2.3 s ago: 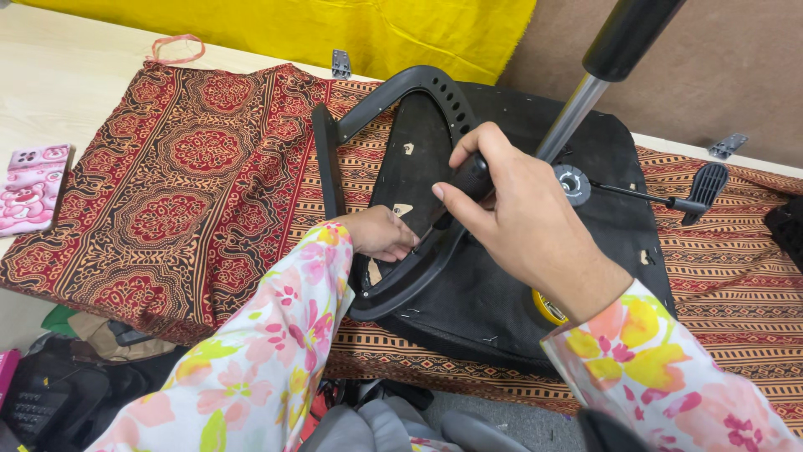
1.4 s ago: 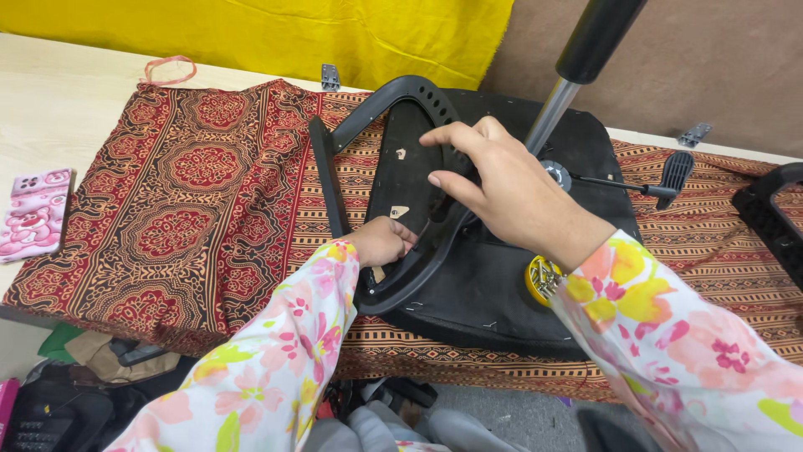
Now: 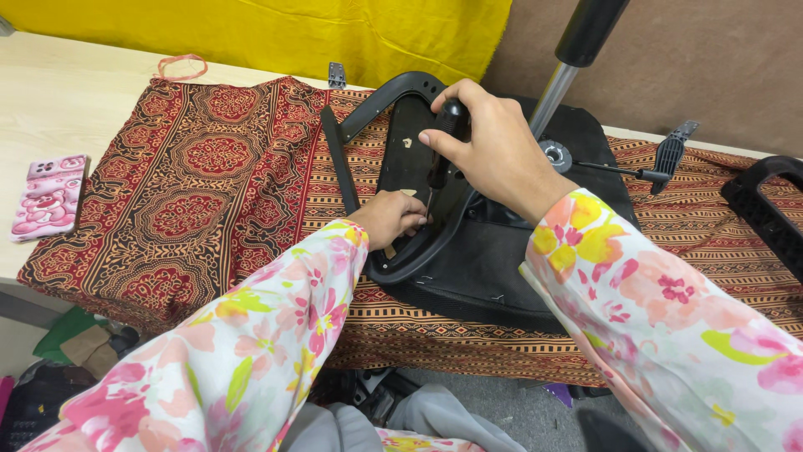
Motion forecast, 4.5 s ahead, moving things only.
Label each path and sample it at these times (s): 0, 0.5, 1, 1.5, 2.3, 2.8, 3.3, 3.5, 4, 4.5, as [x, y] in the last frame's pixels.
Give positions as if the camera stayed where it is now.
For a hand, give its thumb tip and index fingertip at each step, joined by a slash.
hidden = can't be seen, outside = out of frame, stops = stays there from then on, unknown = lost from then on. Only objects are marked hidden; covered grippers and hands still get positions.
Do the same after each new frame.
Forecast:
black-handled screwdriver: [442, 158] [432, 180] [425, 154] [433, 168] [439, 154] [443, 161] [442, 155] [444, 155] stops
left hand: [423, 219]/[423, 222] [416, 219]/[424, 219] [417, 220]/[421, 218] [432, 213]/[428, 207] [439, 215]/[420, 208] [437, 218]/[423, 209] [435, 197]/[427, 187] [438, 201]/[419, 200] [440, 206]/[419, 198] [442, 208]/[419, 197]
right hand: [425, 136]/[442, 106] [411, 154]/[446, 130] [403, 166]/[420, 138] [418, 170]/[424, 151] [445, 167]/[416, 141] [425, 132]/[457, 124] [442, 140]/[431, 115] [442, 145]/[422, 126] [433, 135]/[448, 104] [435, 127]/[457, 114]

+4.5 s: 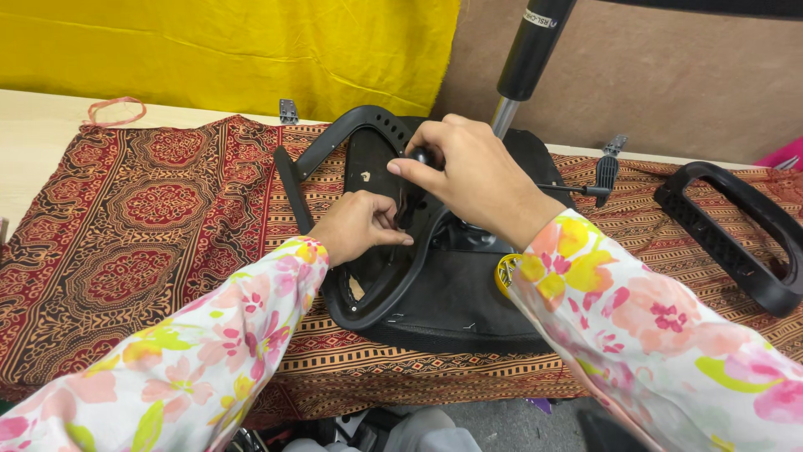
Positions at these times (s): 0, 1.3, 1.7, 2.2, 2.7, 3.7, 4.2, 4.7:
right hand: [395, 171]/[415, 156] [398, 165]/[419, 152] [392, 180]/[395, 144] [404, 173]/[392, 140] [412, 179]/[400, 159] [411, 178]/[410, 155] [409, 173]/[414, 154] [404, 164]/[416, 150]

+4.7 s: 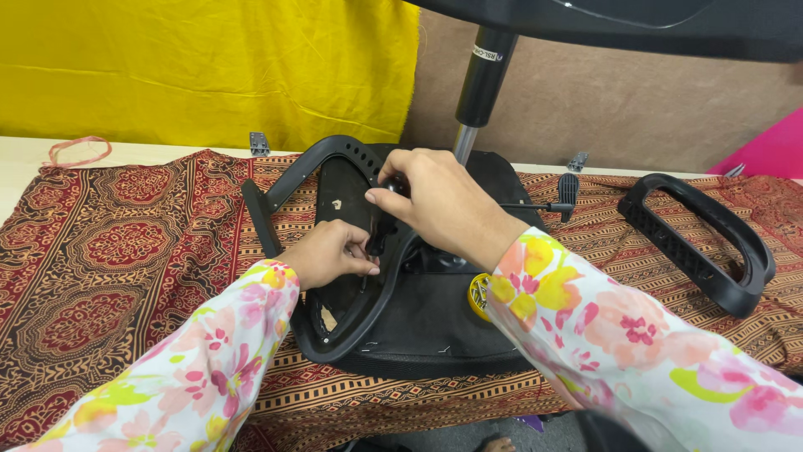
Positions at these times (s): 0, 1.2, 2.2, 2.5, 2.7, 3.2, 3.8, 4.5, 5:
black-handled screwdriver: [381, 226] [379, 228] [377, 241] [383, 226] [382, 235] [387, 243] [387, 245] [379, 249] [377, 249]
left hand: [374, 270]/[364, 266] [371, 271]/[372, 265] [358, 279]/[363, 262] [336, 312]/[340, 253] [340, 288]/[344, 246] [348, 280]/[352, 237] [353, 282]/[350, 248] [365, 270]/[352, 239] [364, 271]/[352, 239]
right hand: [372, 196]/[384, 182] [384, 204]/[379, 181] [364, 223]/[381, 207] [370, 250]/[383, 213] [358, 205]/[393, 198] [365, 215]/[398, 208] [372, 211]/[392, 205] [372, 239]/[366, 216] [383, 239]/[361, 218]

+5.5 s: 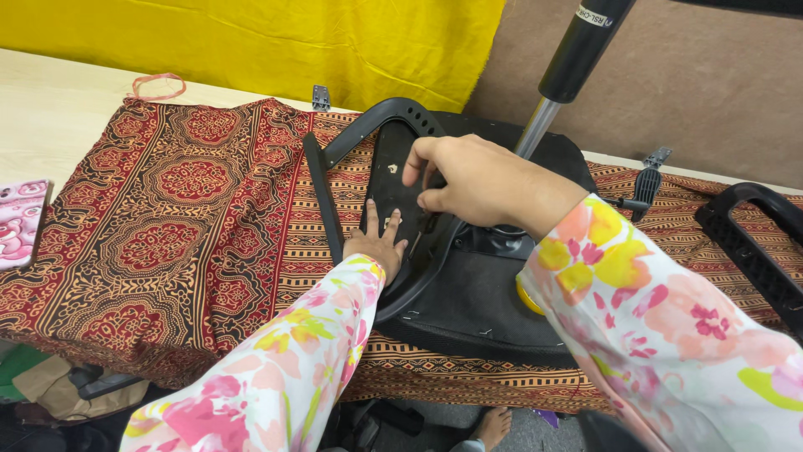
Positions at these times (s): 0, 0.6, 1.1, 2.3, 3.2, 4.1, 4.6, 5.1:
right hand: [424, 206]/[418, 181] [414, 163]/[445, 164] [421, 189]/[443, 173] [426, 203]/[421, 175] [411, 201]/[437, 163] [435, 196]/[432, 175] [430, 196]/[436, 184] [420, 182]/[443, 178]

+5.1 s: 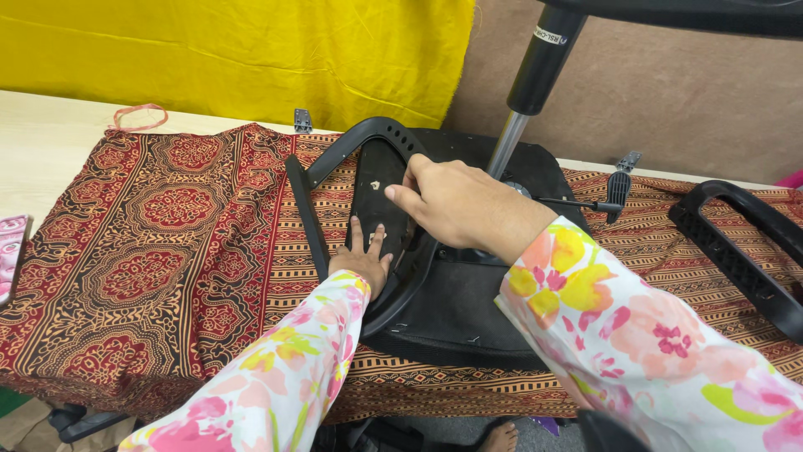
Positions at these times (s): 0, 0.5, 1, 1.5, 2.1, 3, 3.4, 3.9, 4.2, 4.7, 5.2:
black-handled screwdriver: [415, 232] [418, 233] [420, 235] [424, 217] [418, 237] [420, 231] [423, 231] [420, 211] [419, 234] [423, 236] [421, 228]
right hand: [397, 197]/[420, 191] [389, 206]/[410, 183] [395, 207]/[421, 185] [391, 239]/[406, 193] [398, 219]/[416, 185] [411, 205]/[409, 194] [402, 203]/[423, 177] [405, 228]/[399, 184] [417, 216]/[415, 204] [416, 204]/[424, 197] [415, 203]/[437, 193]

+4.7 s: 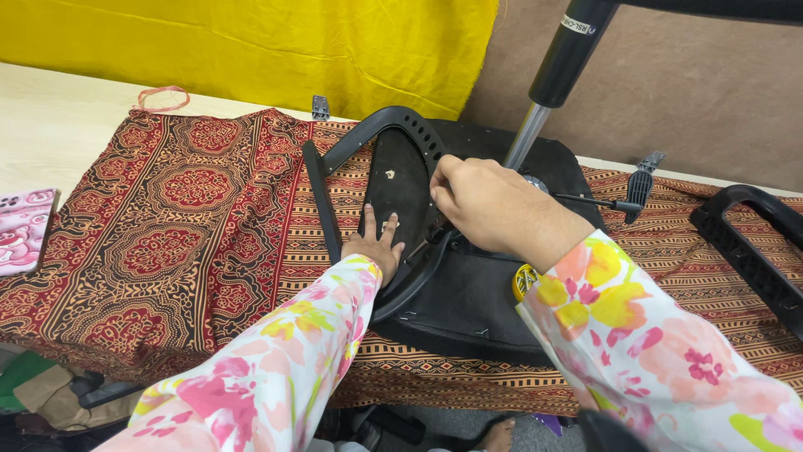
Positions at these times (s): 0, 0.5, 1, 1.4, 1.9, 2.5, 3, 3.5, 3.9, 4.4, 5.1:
black-handled screwdriver: [439, 226] [437, 218] [438, 197] [443, 210] [437, 222] [426, 219] [435, 225] [440, 203] [438, 200] [437, 222] [443, 221]
right hand: [434, 193]/[442, 186] [433, 192]/[455, 183] [407, 212]/[437, 185] [441, 224]/[424, 190] [438, 198]/[446, 195] [405, 183]/[437, 194] [418, 200]/[440, 177] [423, 219]/[419, 181] [434, 214]/[420, 188] [412, 190]/[437, 184] [434, 194]/[455, 186]

